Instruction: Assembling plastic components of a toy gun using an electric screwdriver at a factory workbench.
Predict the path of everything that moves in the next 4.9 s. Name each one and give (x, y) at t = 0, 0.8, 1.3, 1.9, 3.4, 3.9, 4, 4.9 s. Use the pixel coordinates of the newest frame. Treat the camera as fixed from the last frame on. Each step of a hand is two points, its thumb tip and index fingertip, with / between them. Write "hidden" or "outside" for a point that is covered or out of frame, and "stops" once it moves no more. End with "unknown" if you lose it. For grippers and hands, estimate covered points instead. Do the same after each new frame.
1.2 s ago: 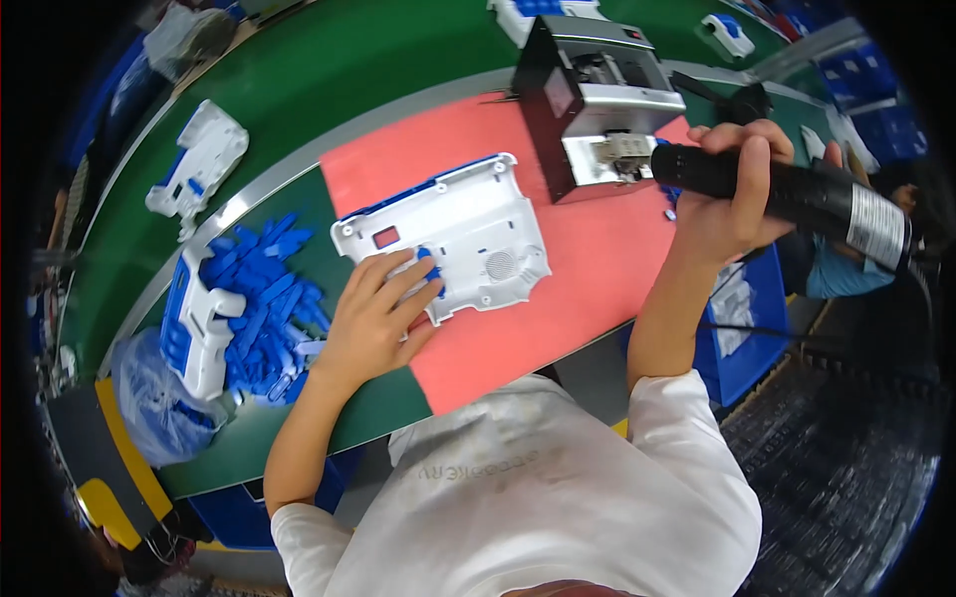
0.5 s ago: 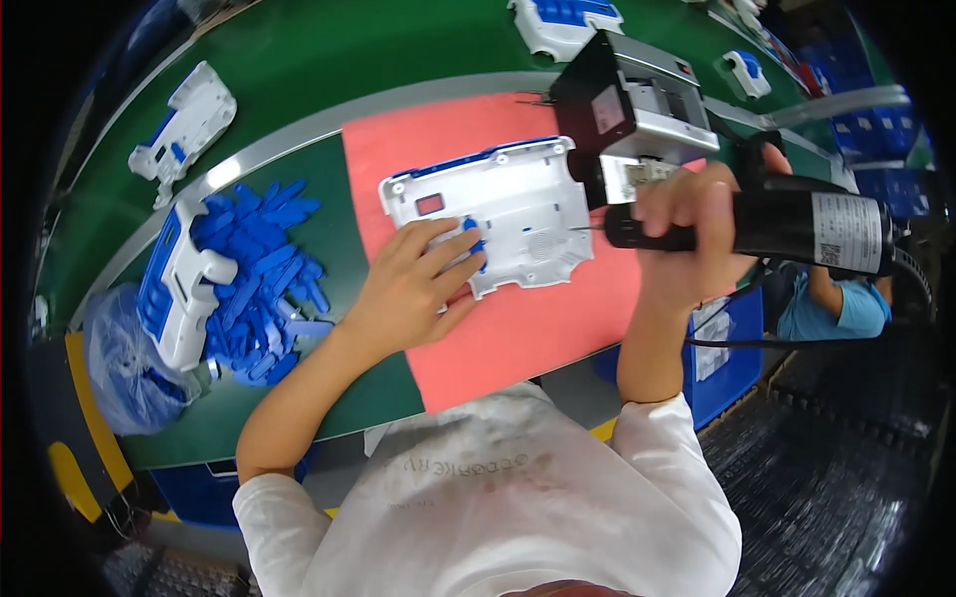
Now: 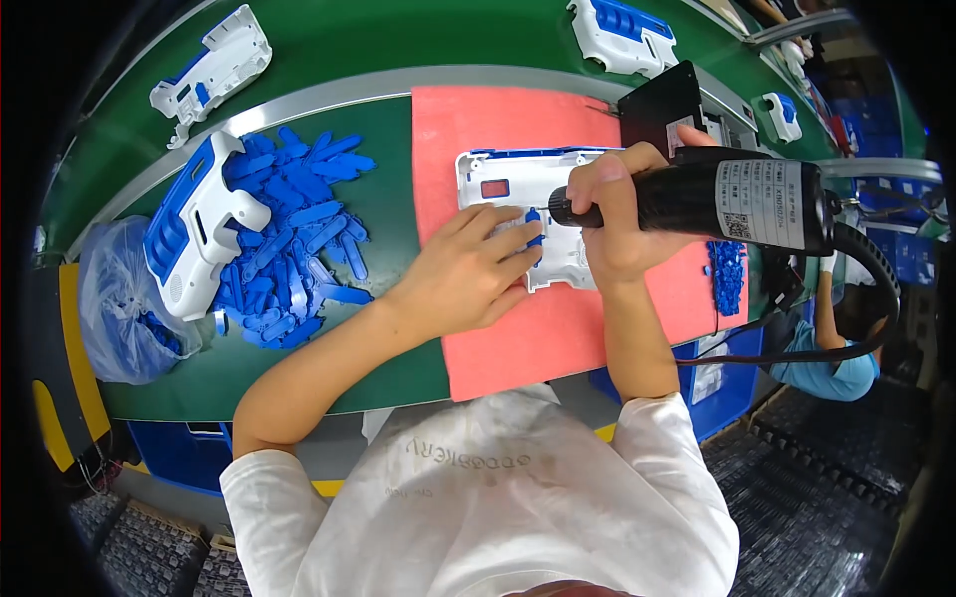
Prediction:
black electric screwdriver: (699, 200) (676, 189) (837, 275) (722, 225) (839, 324) (807, 299) (762, 277) (672, 238)
white toy gun shell half with blue inserts: (538, 209) (542, 213) (562, 209) (551, 214) (557, 212) (563, 214) (554, 216) (536, 201)
left hand: (513, 291)/(533, 251) (521, 286)/(533, 254) (510, 287)/(537, 249) (514, 287)/(533, 254) (510, 286)/(533, 248) (515, 288)/(547, 227) (511, 290)/(544, 224) (517, 290)/(533, 229)
right hand: (603, 159)/(677, 116) (557, 161)/(623, 127) (814, 223)/(849, 227) (627, 185)/(710, 141) (830, 271)/(856, 269) (773, 253)/(826, 228) (692, 231)/(779, 181) (548, 206)/(603, 168)

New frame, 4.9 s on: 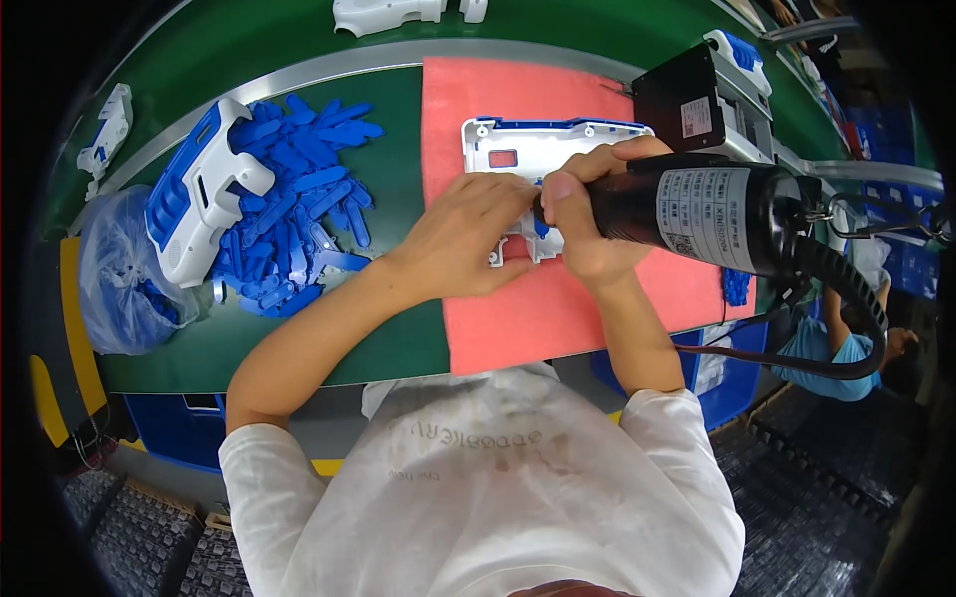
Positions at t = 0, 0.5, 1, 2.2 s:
black electric screwdriver: (675, 207) (834, 291) (810, 270) (665, 290)
white toy gun shell half with blue inserts: (541, 173) (560, 186) stops
left hand: (520, 262)/(537, 200) (509, 264)/(534, 224) (521, 269)/(551, 213) (529, 271)/(528, 225)
right hand: (552, 174)/(608, 136) (828, 242)/(862, 250) (778, 225)/(826, 209) (565, 256)/(611, 235)

